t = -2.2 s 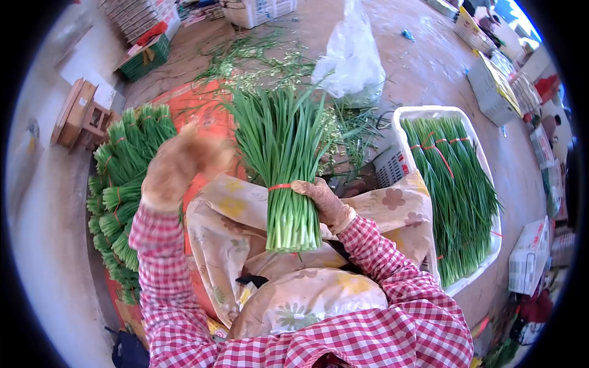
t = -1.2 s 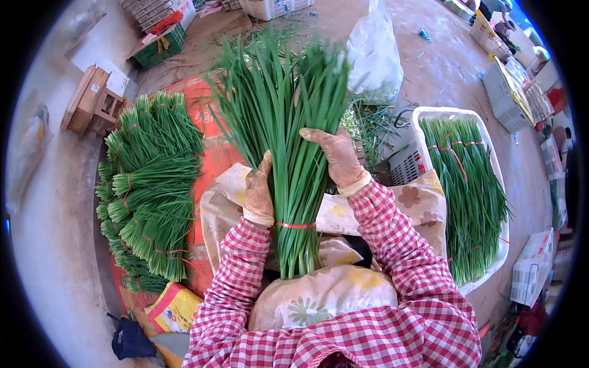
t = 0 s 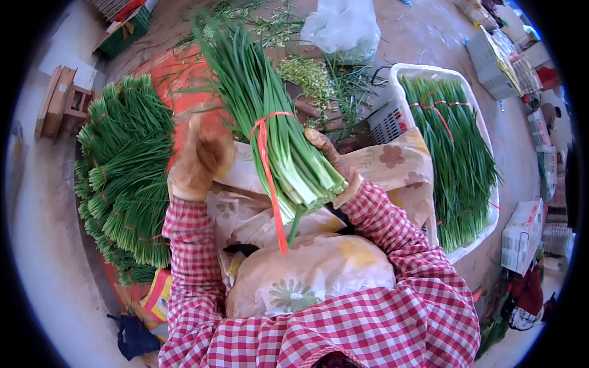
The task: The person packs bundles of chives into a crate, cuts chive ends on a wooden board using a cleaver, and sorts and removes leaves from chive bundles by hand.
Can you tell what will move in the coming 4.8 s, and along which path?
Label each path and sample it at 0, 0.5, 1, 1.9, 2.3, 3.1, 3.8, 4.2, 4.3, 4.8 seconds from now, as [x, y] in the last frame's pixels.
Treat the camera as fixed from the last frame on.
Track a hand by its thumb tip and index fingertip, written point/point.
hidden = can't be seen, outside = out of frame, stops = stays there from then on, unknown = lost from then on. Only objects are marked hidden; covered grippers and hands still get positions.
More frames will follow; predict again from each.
chive bundle tied with red band: [263, 115] [244, 134] [222, 131] [241, 100] [240, 105] [465, 156] [466, 188] [456, 164] [454, 161] [438, 155]
left hand: [193, 118]/[227, 119] [207, 113]/[230, 99] [184, 119]/[200, 108] [236, 127]/[245, 113] [239, 116]/[240, 99] [451, 120]/[452, 115] [308, 40]/[328, 50] [202, 61]/[231, 69] [174, 79]/[200, 80] [214, 238]/[214, 239]
right hand: [312, 129]/[273, 138] [355, 128]/[334, 125] [350, 204]/[352, 201] [267, 154]/[274, 118] [272, 168]/[294, 98] [473, 193]/[466, 155] [447, 228]/[457, 205] [435, 232]/[461, 212] [436, 229]/[459, 209] [440, 191]/[455, 175]

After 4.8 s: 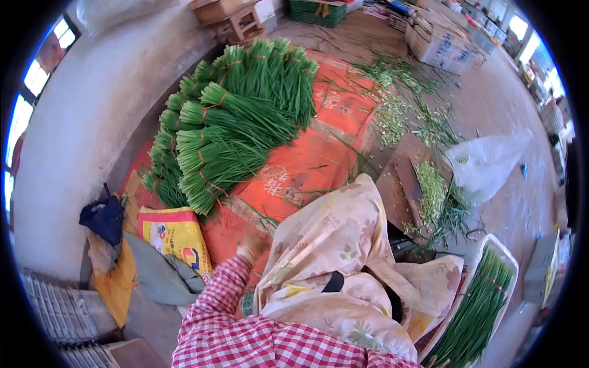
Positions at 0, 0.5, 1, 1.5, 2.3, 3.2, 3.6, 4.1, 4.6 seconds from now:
chive bundle tied with red band: [250, 110] [250, 110] [250, 110] [245, 112] [288, 116] [381, 170] [360, 185] [378, 197] [345, 190]
cleaver: [409, 184] [409, 184] [409, 184] [409, 184] [409, 184] [409, 184] [411, 183] [421, 178] [417, 200]
left hand: [268, 240]/[265, 239] [285, 254]/[286, 256] [235, 123]/[229, 130] [232, 92]/[217, 108] [296, 120]/[283, 99] [410, 194]/[419, 141] [402, 189]/[398, 170] [393, 208]/[388, 185] [393, 206]/[387, 193]
right hand: [441, 340]/[459, 336] [482, 236]/[498, 227] [378, 241]/[383, 233] [386, 245]/[391, 244] [290, 127]/[324, 81] [394, 181]/[399, 159] [407, 209]/[418, 203] [421, 202]/[427, 194] [422, 227]/[425, 230]

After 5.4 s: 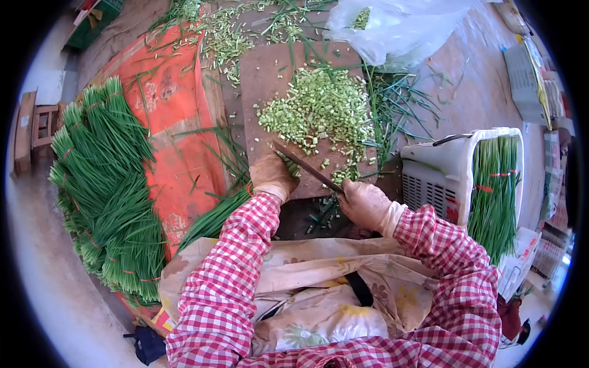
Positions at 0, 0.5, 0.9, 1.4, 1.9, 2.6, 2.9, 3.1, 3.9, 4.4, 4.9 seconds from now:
chive bundle tied with red band: [230, 204] [228, 205] [274, 222] outside hidden outside outside outside outside outside hidden
cleaver: [306, 167] [282, 148] [317, 116] hidden hidden [318, 152] stops
pile of chopped chive ends: [320, 109] [320, 109] [347, 100] [348, 104] stops
left hand: [295, 178]/[278, 167] [296, 182]/[277, 167] [295, 228]/[270, 201] outside unknown
right hand: [340, 198]/[348, 193] [311, 173]/[319, 166] [329, 188]/[326, 160] outside/[358, 339] unknown

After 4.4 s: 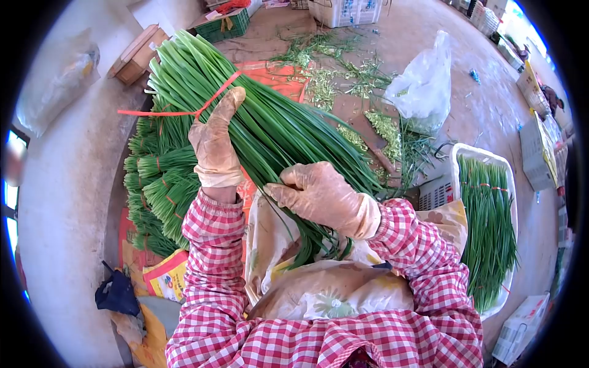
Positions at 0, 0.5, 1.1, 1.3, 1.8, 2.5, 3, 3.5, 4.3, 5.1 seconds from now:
chive bundle tied with red band: [262, 129] [194, 94] [328, 130] [343, 119] [303, 146] [329, 177] [350, 177] [351, 192] [341, 188] [332, 189]
left hand: [234, 95]/[235, 90] [168, 73]/[173, 57] [303, 141]/[337, 126] [249, 126]/[251, 113] [290, 135]/[310, 130] [309, 189]/[307, 172] [334, 206]/[330, 182] [331, 208]/[328, 186] [328, 199]/[322, 183] [303, 193]/[310, 187]
right hand: [269, 193]/[287, 195] [363, 198]/[347, 189] [339, 206]/[320, 168] [339, 198]/[330, 160] [340, 215]/[306, 207] [379, 173]/[377, 159] [442, 170]/[439, 164] [369, 227]/[378, 226] [347, 221]/[351, 206] [333, 211]/[339, 205]

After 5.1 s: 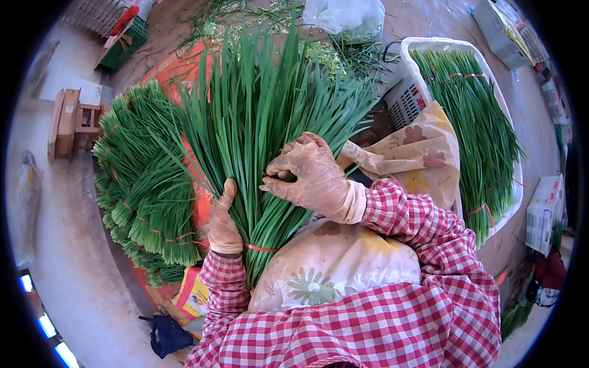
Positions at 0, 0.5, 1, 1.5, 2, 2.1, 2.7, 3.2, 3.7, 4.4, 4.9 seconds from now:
chive bundle tied with red band: [260, 161] [261, 162] [276, 159] [259, 172] [248, 163] [230, 153] [255, 120] [234, 161] [234, 159] [187, 91] outside
left hand: [230, 182]/[239, 167] [237, 181]/[234, 168] [253, 193]/[240, 165] [226, 192]/[233, 177] [225, 189]/[214, 169] [204, 178]/[195, 163] [200, 122]/[224, 100] [257, 256]/[221, 162] [202, 108]/[251, 101] [111, 32]/[147, 9] unknown
right hand: [270, 187]/[275, 175] [283, 178]/[290, 174] [375, 54]/[385, 44] [295, 176]/[309, 166] [347, 112]/[354, 73] [361, 104]/[365, 71] [269, 177]/[260, 155] [258, 199]/[245, 181] [309, 79]/[299, 86] [385, 179]/[371, 165] [484, 179]/[487, 188]

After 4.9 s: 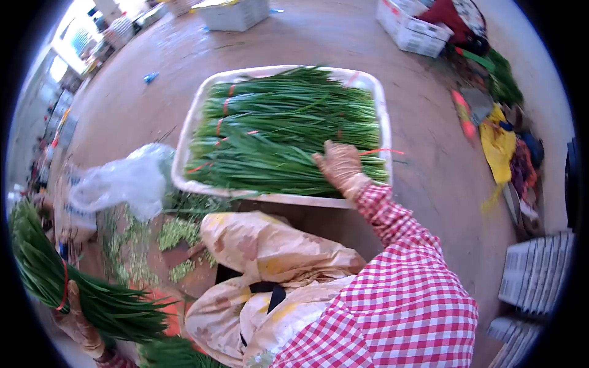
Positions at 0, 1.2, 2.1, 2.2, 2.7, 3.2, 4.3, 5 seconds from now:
chive bundle tied with red band: [290, 170] [282, 131] hidden hidden hidden hidden hidden hidden
chive bundle tied with red band: [83, 290] [272, 166] [244, 175] stops
left hand: [67, 287]/[51, 272] [339, 154]/[328, 117] [222, 254]/[202, 240] [188, 330]/[175, 326] [270, 346]/[277, 342] outside outside outside
right hand: [313, 155]/[329, 147] [329, 120]/[333, 122] [322, 127]/[320, 115] [293, 145]/[290, 133] [183, 215]/[173, 200] [201, 242]/[190, 234] [163, 344]/[149, 341] outside

